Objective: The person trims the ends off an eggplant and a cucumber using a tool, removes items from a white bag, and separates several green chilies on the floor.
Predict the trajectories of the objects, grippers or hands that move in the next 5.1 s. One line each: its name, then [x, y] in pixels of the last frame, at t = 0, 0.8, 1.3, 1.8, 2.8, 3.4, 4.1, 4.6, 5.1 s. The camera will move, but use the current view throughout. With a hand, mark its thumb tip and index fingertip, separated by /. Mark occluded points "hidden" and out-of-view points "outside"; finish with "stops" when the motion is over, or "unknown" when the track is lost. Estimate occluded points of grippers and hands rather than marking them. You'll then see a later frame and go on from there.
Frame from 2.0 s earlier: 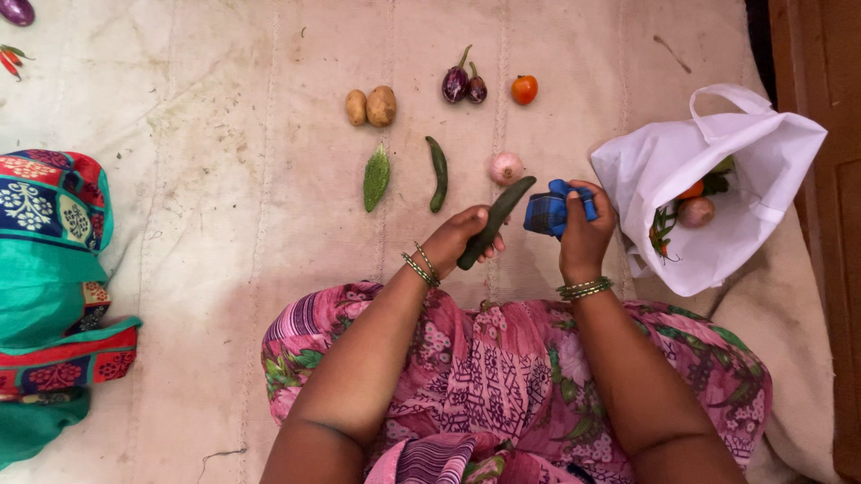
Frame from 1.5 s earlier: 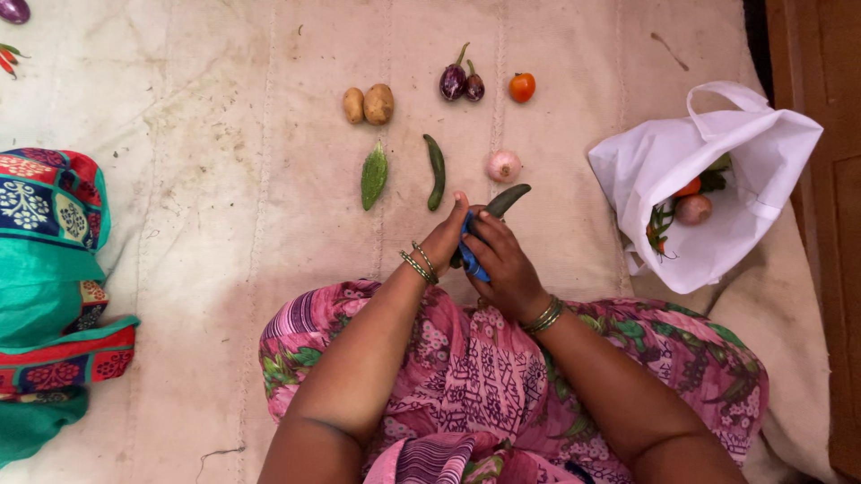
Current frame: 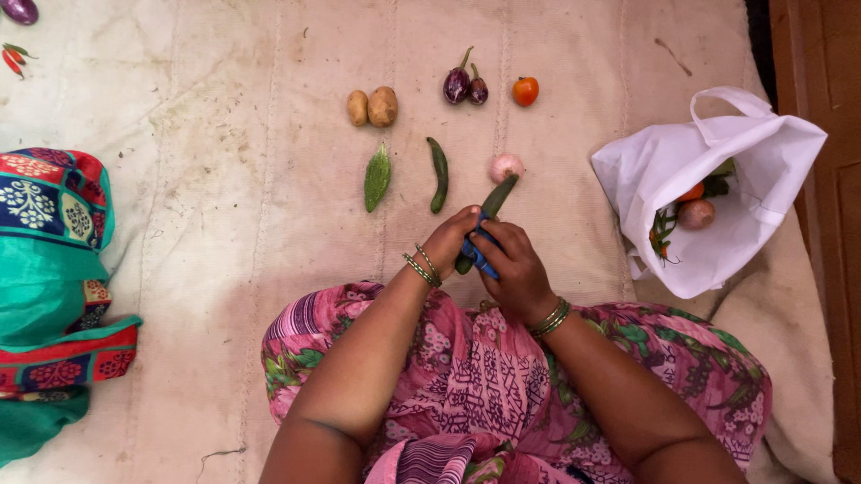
long dark green cucumber: [484, 221] [471, 212] [489, 221] [489, 236] [480, 221] [485, 239] [483, 224] [485, 235] [474, 219]
blue checked cloth: [476, 247] [575, 209] [463, 267] [515, 239] [462, 261] [562, 209] [464, 265] [550, 210] [468, 275]
left hand: [477, 208]/[489, 218] [471, 198]/[476, 207] [481, 215]/[495, 226] [488, 212]/[502, 240] [458, 194]/[490, 205] [488, 224]/[502, 221] [461, 195]/[492, 208] [481, 207]/[501, 228] [465, 203]/[477, 206]
right hand: [483, 262]/[476, 235] [576, 203]/[581, 185] [471, 275]/[459, 262] [517, 234]/[508, 217] [473, 275]/[462, 263] [559, 209]/[557, 196] [470, 273]/[457, 258] [550, 206]/[548, 192] [475, 282]/[466, 270]

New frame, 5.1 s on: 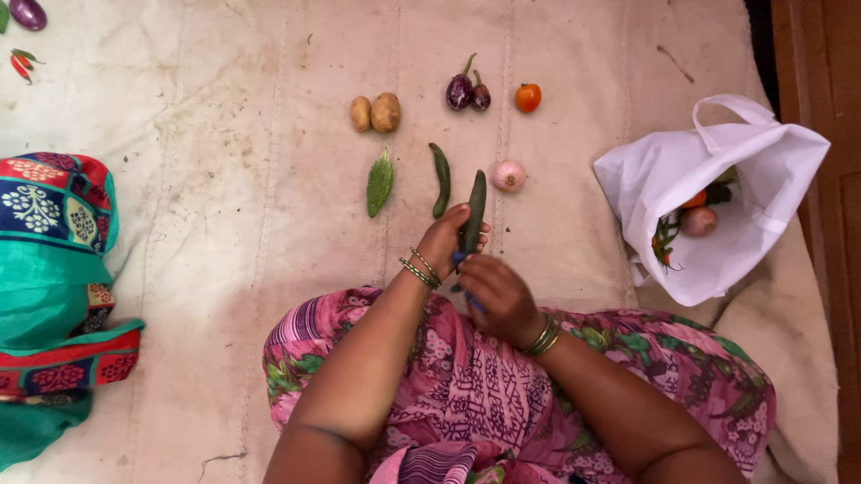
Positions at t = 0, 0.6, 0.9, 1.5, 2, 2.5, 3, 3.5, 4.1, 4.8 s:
long dark green cucumber: [474, 223] [482, 239] [480, 232] [511, 220] [505, 231] [504, 226] [504, 227] [503, 225] [459, 239] [499, 277]
blue checked cloth: [467, 280] [494, 237] [543, 221] [507, 265] [509, 262] [510, 252] [510, 250] [510, 251] [508, 261] [514, 253]
left hand: [464, 208]/[477, 211] [476, 208]/[495, 230] [479, 221]/[490, 216] [499, 229]/[491, 206] outside [628, 450]/[632, 417] outside/[635, 477] [509, 273]/[509, 254] [458, 225]/[470, 232] [485, 240]/[509, 269]
right hand: [474, 286]/[465, 275] [501, 244]/[493, 229] [540, 212]/[541, 202] [492, 245]/[491, 237] [487, 252]/[498, 245] [487, 249]/[500, 244] [487, 249]/[502, 246] [484, 252]/[497, 246] [491, 255]/[497, 245] [506, 244]/[507, 232]

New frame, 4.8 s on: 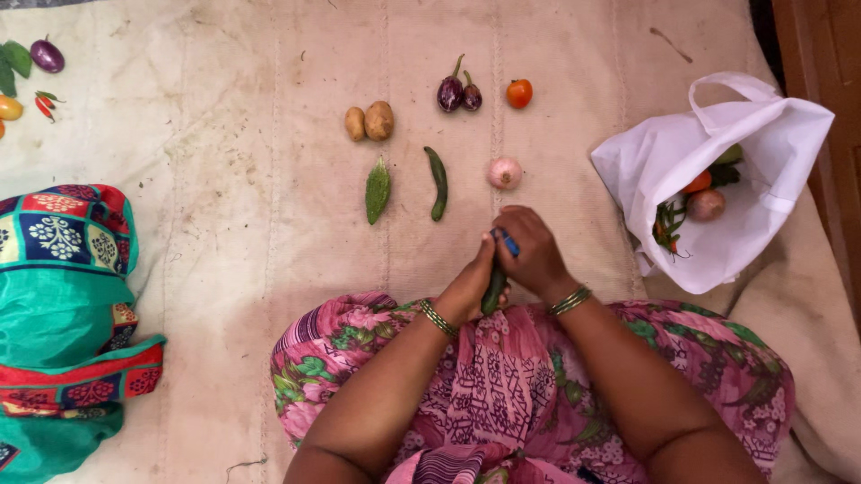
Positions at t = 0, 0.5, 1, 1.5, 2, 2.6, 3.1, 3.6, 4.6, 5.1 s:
long dark green cucumber: [499, 269] [480, 243] [473, 235] [495, 247] [475, 230] [489, 239] [474, 230] [474, 228] [487, 234] [484, 227]
blue checked cloth: [507, 242] [522, 222] [474, 248] [554, 193] [473, 248] [533, 207] [487, 239] [495, 250] [538, 214] [476, 260]
left hand: [482, 232]/[510, 260] [474, 229]/[487, 233] [458, 220]/[479, 228] [486, 231]/[509, 239] [456, 216]/[483, 219] [473, 221]/[496, 233] [465, 219]/[476, 214] [457, 218]/[479, 221] [483, 226]/[497, 222] [461, 214]/[487, 215]
right hand: [499, 234]/[499, 222] [537, 205]/[537, 205] [481, 261]/[475, 233] [566, 192]/[572, 161] [473, 269]/[467, 242] [537, 201]/[534, 187] [477, 243]/[484, 215] [494, 247]/[485, 230] [535, 207]/[532, 199] [476, 267]/[468, 249]

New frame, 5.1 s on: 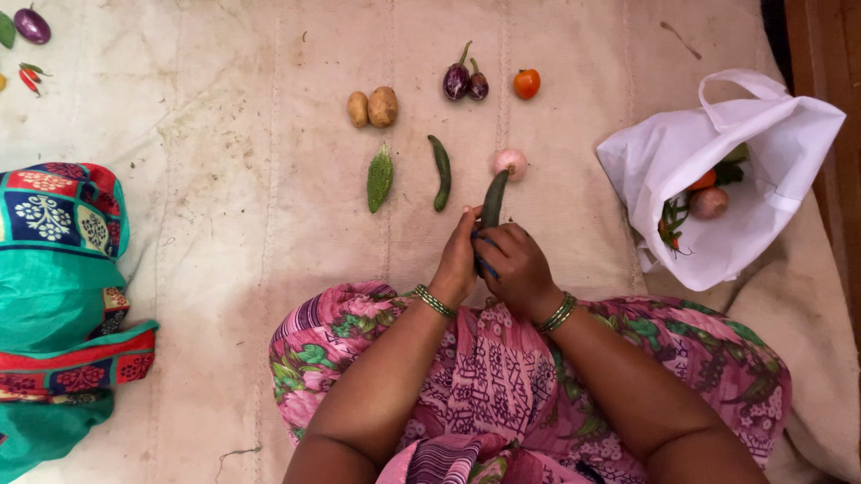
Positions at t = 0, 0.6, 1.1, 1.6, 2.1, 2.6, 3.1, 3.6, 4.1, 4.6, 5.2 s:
long dark green cucumber: [490, 222] [500, 236] [488, 226] [504, 240] [488, 227] [489, 223] [499, 237] [482, 226] [456, 216] [427, 168] [430, 167]
blue checked cloth: [483, 255] [576, 197] [493, 250] [538, 214] [523, 225] [487, 258] [558, 201] [491, 249] [512, 220] [504, 224] [500, 227]
left hand: [466, 207]/[492, 209] [514, 234]/[515, 225] [483, 218]/[488, 215] [498, 225]/[508, 230] [479, 212]/[503, 216] [468, 209]/[499, 215] [486, 221]/[515, 229] [468, 216]/[489, 213] [457, 216]/[463, 211] [436, 184]/[421, 171] [443, 187]/[419, 165]
right hand: [482, 262]/[475, 243] [571, 187]/[571, 179] [499, 251]/[493, 237] [534, 215]/[531, 199] [525, 216]/[524, 207] [486, 260]/[481, 243] [558, 196]/[559, 186] [497, 249]/[492, 233] [517, 217]/[516, 207] [510, 221]/[507, 211] [506, 224]/[504, 214]

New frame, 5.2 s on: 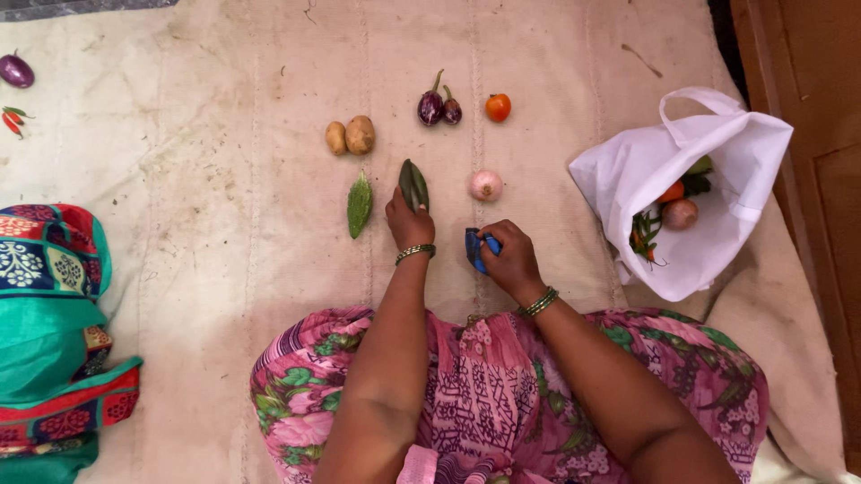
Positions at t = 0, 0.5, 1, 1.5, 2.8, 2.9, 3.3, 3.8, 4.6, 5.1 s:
blue checked cloth: [479, 247] [478, 259] [497, 253] [539, 247] [507, 283] [494, 290] [499, 287] [496, 286] [506, 278] [501, 277]
left hand: [423, 208]/[398, 188] [439, 217]/[418, 196] [485, 269]/[483, 254] [512, 327]/[506, 318] [494, 260]/[515, 255] [484, 251]/[508, 252] [477, 249]/[495, 238] [477, 245]/[501, 249] [494, 251]/[513, 256] [492, 252]/[515, 255]
right hand: [484, 244]/[482, 235] [481, 255]/[479, 245] [494, 255]/[492, 247] [539, 241]/[536, 233] [505, 265]/[509, 261] [488, 280]/[491, 268] [490, 293]/[485, 261] [491, 293]/[485, 265] [507, 276]/[502, 271] [497, 279]/[498, 269]

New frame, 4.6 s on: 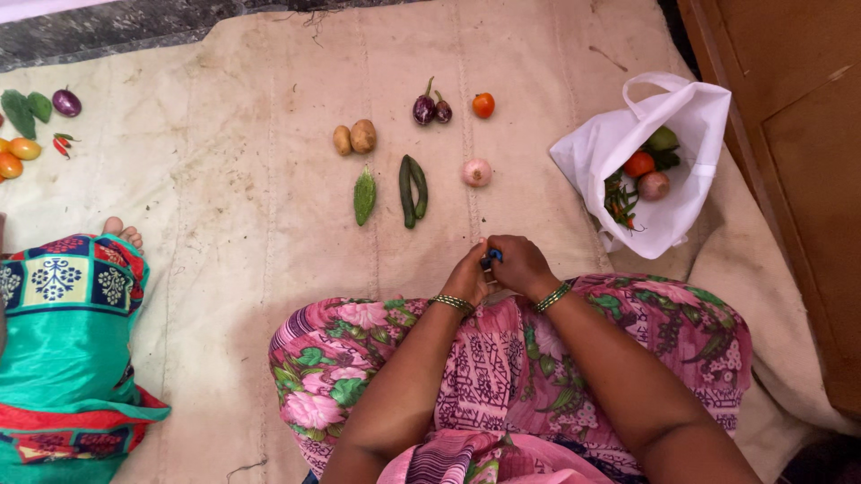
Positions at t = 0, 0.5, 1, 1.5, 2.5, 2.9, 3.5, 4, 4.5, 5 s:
blue checked cloth: [491, 258] [487, 257] [513, 241] [662, 200] [644, 190] [674, 191] [510, 253] [525, 239] [489, 252] [502, 253]
left hand: [482, 239]/[500, 245] [479, 239]/[502, 243] [467, 232]/[486, 232] [480, 249]/[486, 251] [479, 250]/[484, 251] [477, 250]/[481, 251] [494, 250]/[500, 241] [480, 243]/[488, 242] [485, 252]/[488, 242] [476, 246]/[480, 238]
right hand: [492, 255]/[488, 252] [483, 258]/[484, 250] [506, 243]/[508, 233] [646, 195]/[652, 189] [637, 190]/[646, 181] [671, 178]/[679, 173] [494, 252]/[504, 246] [509, 231]/[512, 232] [487, 252]/[485, 239] [500, 254]/[497, 248]

